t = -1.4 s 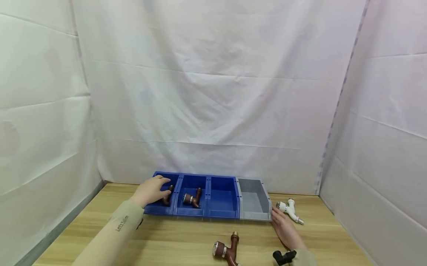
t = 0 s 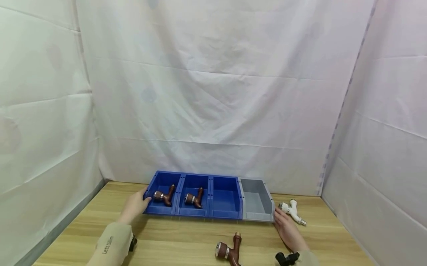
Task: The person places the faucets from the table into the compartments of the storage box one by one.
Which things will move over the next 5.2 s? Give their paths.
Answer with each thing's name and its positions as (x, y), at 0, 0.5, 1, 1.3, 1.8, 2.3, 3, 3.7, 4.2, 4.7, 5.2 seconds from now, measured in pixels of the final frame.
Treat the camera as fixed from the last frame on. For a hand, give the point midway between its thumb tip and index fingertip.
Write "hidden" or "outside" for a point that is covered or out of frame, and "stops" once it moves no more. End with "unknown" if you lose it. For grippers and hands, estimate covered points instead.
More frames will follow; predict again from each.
right hand: (275, 210) (276, 211) (276, 211) (277, 207) (277, 196) (251, 210) (234, 241) (229, 256) (228, 259) stops

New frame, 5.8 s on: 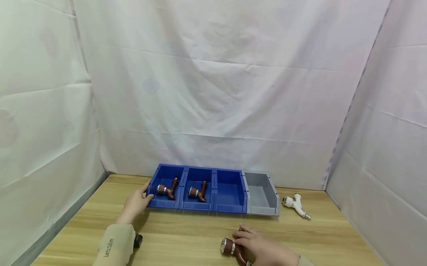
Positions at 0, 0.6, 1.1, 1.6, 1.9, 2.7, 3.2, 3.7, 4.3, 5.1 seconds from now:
brown faucet with chrome-trimmed knob: (237, 248) (236, 247) (235, 247) (235, 246) (235, 245) (236, 239) (237, 236) (236, 233) (237, 230) (237, 222)
right hand: (235, 255) (234, 256) (234, 257) (234, 258) (236, 257) (241, 251) (242, 246) (241, 244) (242, 240) (241, 232)

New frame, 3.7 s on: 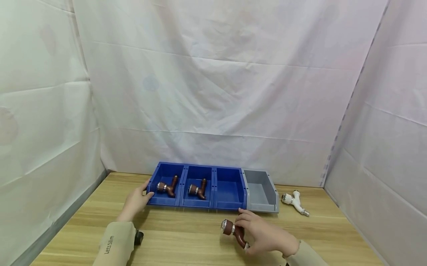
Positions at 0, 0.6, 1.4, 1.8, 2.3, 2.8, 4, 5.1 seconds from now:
brown faucet with chrome-trimmed knob: (236, 230) (237, 227) (237, 219) (237, 218) (237, 215) (236, 212) (235, 202) (236, 195)
right hand: (241, 240) (242, 237) (241, 229) (241, 227) (240, 224) (239, 221) (238, 211) (238, 203)

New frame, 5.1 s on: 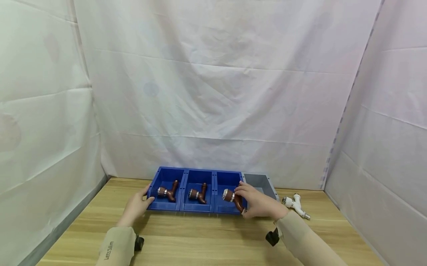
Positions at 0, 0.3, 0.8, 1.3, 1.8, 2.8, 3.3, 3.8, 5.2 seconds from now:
brown faucet with chrome-trimmed knob: (236, 198) (235, 196) (233, 193) (233, 192) (233, 191) (233, 189) (232, 188) (231, 186) (231, 183)

